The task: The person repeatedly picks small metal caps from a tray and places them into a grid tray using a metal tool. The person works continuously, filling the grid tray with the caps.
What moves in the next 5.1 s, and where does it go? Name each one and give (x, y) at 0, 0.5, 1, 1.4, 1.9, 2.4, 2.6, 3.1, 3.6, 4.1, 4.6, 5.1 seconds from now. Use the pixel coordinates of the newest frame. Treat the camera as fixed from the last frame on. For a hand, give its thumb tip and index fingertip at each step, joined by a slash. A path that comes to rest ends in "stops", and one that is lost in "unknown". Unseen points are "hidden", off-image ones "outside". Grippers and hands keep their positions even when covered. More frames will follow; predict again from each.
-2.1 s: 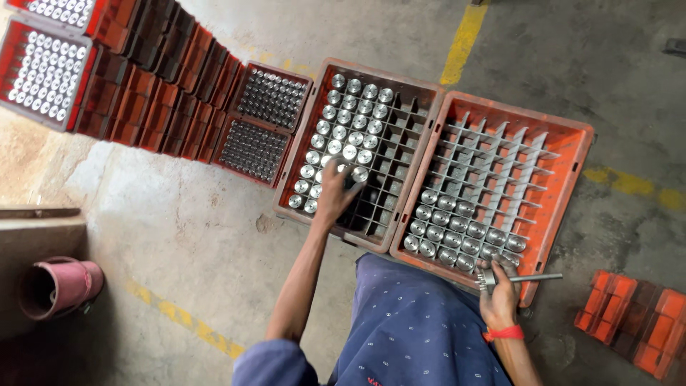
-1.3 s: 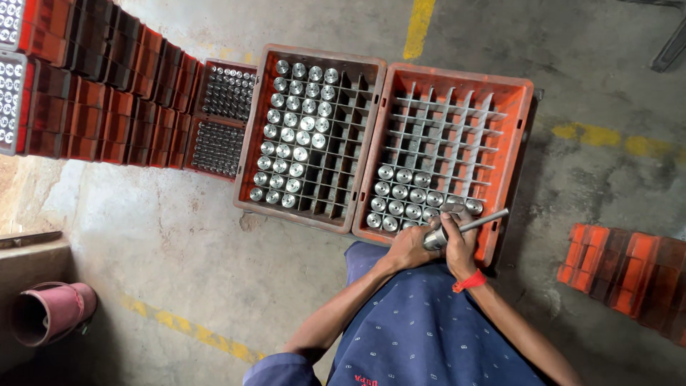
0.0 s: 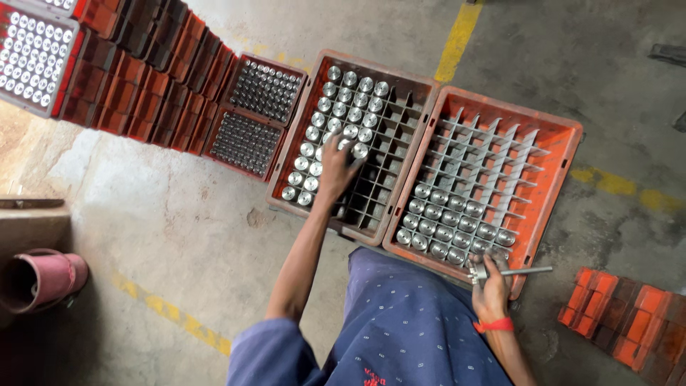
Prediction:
metal tool with toothed head and rod handle: (493, 273) (490, 250) (513, 258) (567, 270) (520, 278) (501, 279) (488, 260) (505, 262) (574, 275) (530, 288) (501, 281) (493, 247)
shiny metal cap: (360, 151) (436, 245) (474, 268) (491, 221) stops
shiny metal cap: (364, 135) (364, 135) (364, 135) (364, 135) (363, 135) (362, 144) (404, 194) (463, 267) (509, 229) stops
shiny metal cap: (370, 120) (370, 120) (370, 120) (370, 120) (370, 120) (370, 120) (370, 120) (370, 120) (370, 120) (370, 121) (366, 134) (451, 258)
left hand: (369, 156)/(357, 136) (449, 255)/(446, 240) (495, 290)/(488, 255) (484, 233)/(515, 216) (378, 139)/(366, 122) (375, 151)/(360, 134) (425, 188)/(421, 192) (480, 285)/(474, 262) (499, 244)/(528, 224) (382, 129)/(373, 109) (382, 139)/(366, 122) (461, 271)/(455, 254)
right hand: (487, 255)/(488, 250) (479, 234)/(482, 230) (503, 244)/(504, 238) (562, 250)/(565, 246) (514, 256)/(516, 250) (493, 261)/(494, 256) (477, 246)/(478, 241) (486, 246)/(487, 241) (570, 254)/(574, 250) (525, 264)/(528, 260) (494, 262)/(497, 257) (482, 231)/(484, 227)

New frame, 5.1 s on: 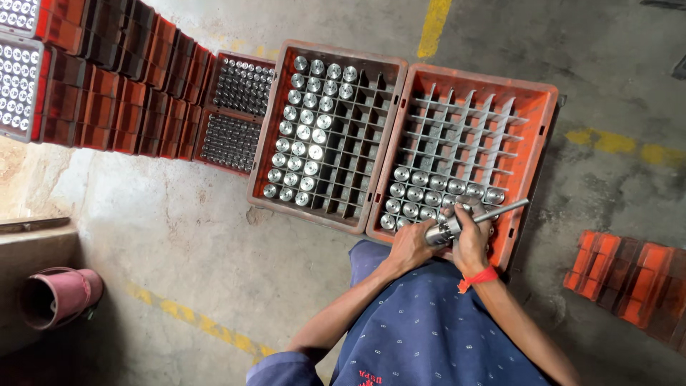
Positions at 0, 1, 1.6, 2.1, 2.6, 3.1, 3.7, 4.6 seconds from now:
metal tool with toothed head and rod handle: (469, 221) (509, 242) (486, 263) (470, 223) (491, 229) (512, 241) (489, 280) (456, 223)
shiny metal cap: (437, 235) (407, 154) stops
shiny metal cap: (345, 91) (345, 91) (340, 91) (431, 231) (444, 242) (422, 158) (427, 157) (427, 157)
shiny metal cap: (349, 74) (349, 74) (349, 74) (349, 74) (349, 74) (349, 74) (347, 72) (436, 239)
left hand: (442, 247)/(435, 231) (386, 145)/(396, 130) (343, 92)/(328, 74) (435, 243)/(434, 224) (456, 258)/(446, 236) (407, 170)/(428, 147) (344, 71)/(328, 52) (438, 253)/(432, 236)
right hand: (458, 206)/(460, 201) (503, 220)/(504, 214) (480, 245)/(483, 238) (458, 208)/(459, 203) (479, 214)/(480, 208) (503, 220)/(504, 214) (488, 257)/(489, 250) (443, 209)/(445, 204)

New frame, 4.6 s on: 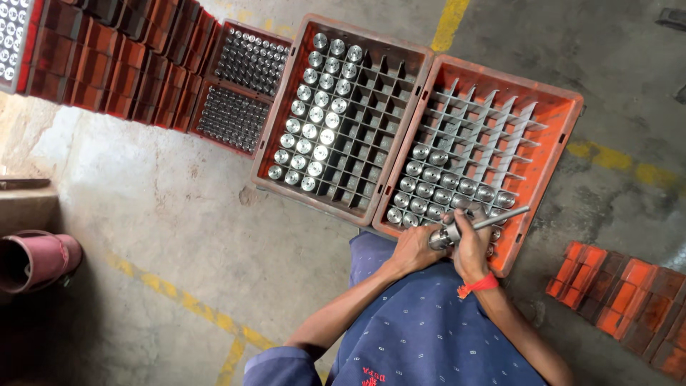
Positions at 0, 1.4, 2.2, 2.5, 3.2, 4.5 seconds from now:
metal tool with toothed head and rod handle: (469, 226) (486, 232) (512, 235) (544, 248) (582, 252) (464, 222)
shiny metal cap: (438, 239) (455, 162) stops
shiny metal cap: (308, 183) hidden (448, 229) (491, 254) (522, 267) (471, 169)
left hand: (446, 255)/(440, 237) (307, 174)/(303, 163) (460, 241)/(451, 226) (500, 264)/(494, 241) (550, 288)/(538, 263) (323, 150)/(311, 135)
right hand: (458, 211)/(460, 207) (486, 211)/(469, 219) (508, 215)/(500, 212) (546, 226)/(532, 222) (582, 235)/(563, 233) (469, 206)/(456, 204)

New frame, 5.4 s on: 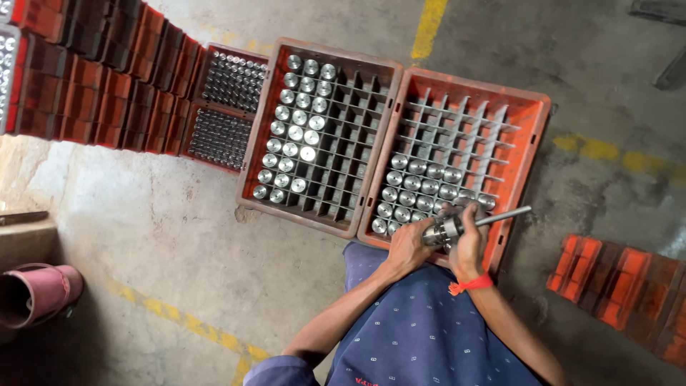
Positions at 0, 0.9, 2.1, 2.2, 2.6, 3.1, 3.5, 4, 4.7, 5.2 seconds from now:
metal tool with toothed head and rod handle: (471, 223) (517, 251) (463, 229) (469, 231) (507, 243) (533, 258) (492, 253) (469, 250) (475, 242) (514, 242)
shiny metal cap: (434, 234) (455, 189) (472, 181) stops
shiny metal cap: (298, 186) (298, 186) (412, 230) (431, 240) (457, 251) (493, 188) stops
shiny metal cap: (307, 153) (307, 153) (307, 153) (307, 153) (307, 153) (307, 153) (308, 152) (297, 155) (443, 251) (403, 146)
left hand: (440, 245)/(436, 223) (456, 200)/(463, 186) (419, 243)/(414, 228) (436, 257)/(433, 239) (474, 272)/(467, 246) (469, 207)/(480, 190) (312, 165)/(297, 146) (304, 172)/(301, 151) (454, 272)/(444, 256) (396, 160)/(411, 131)
right hand: (473, 205)/(462, 206) (527, 233)/(511, 226) (464, 212)/(453, 209) (470, 214)/(457, 212) (511, 228)/(498, 224) (545, 238)/(530, 233) (501, 233)/(488, 229) (472, 232)/(461, 231) (471, 226)/(457, 226) (524, 220)/(510, 216)

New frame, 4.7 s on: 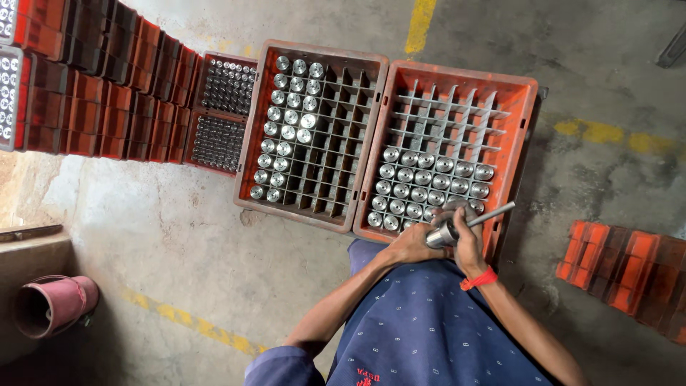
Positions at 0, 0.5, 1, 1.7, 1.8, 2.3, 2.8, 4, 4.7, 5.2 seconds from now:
metal tool with toothed head and rod handle: (466, 224) (507, 223) (481, 235) (447, 214) (450, 210) (482, 221) (503, 236) (452, 213) (517, 220) (506, 244)
shiny metal cap: (439, 237) (394, 136) stops
shiny metal cap: (303, 136) (303, 136) (303, 132) (389, 200) (409, 221) (436, 233) (399, 119) stops
shiny metal cap: (308, 120) (308, 120) (308, 120) (308, 120) (308, 120) (308, 120) (308, 120) (408, 222) (427, 205) (400, 98)
left hand: (448, 256)/(439, 241) (386, 149)/(398, 119) (306, 134)/(291, 118) (397, 203)/(391, 195) (415, 230)/(410, 213) (448, 252)/(440, 226) (395, 132)/(405, 107) (412, 228)/(405, 213) (440, 212)/(427, 191) (393, 109)/(406, 91)
right hand: (461, 209)/(449, 210) (516, 201)/(502, 198) (487, 212)/(474, 211) (445, 196)/(437, 197) (449, 194)/(439, 193) (484, 203)/(472, 204) (512, 214)/(497, 210) (451, 198)/(443, 195) (526, 198)/(511, 196) (514, 221)/(501, 218)

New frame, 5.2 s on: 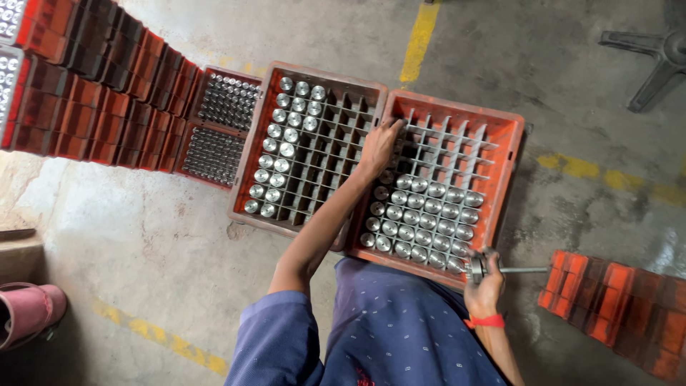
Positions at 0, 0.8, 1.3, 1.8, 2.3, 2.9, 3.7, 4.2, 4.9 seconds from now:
metal tool with toothed head and rod handle: (492, 270) (463, 274) (440, 236) (465, 242) (487, 261) (461, 273) (436, 236) (489, 246) (481, 270)
shiny metal cap: (310, 123) (298, 133) (408, 248) (421, 254) (402, 110) stops
shiny metal cap: (314, 108) (314, 108) (314, 108) (314, 108) (314, 108) (311, 105) (406, 250) (416, 242) (400, 160)
left hand: (390, 135)/(404, 119) (303, 138)/(284, 124) (411, 261)/(403, 243) (432, 269)/(422, 243) (388, 129)/(403, 109) (317, 108)/(301, 89) (409, 264)/(404, 243) (429, 256)/(416, 227) (344, 132)/(348, 114)
right hand: (500, 248)/(488, 245) (467, 254)/(455, 251) (439, 221)/(428, 223) (467, 222)/(462, 224) (496, 241)/(483, 236) (469, 254)/(459, 250) (435, 220)/(425, 224) (495, 227)/(481, 225) (488, 251)/(476, 246)

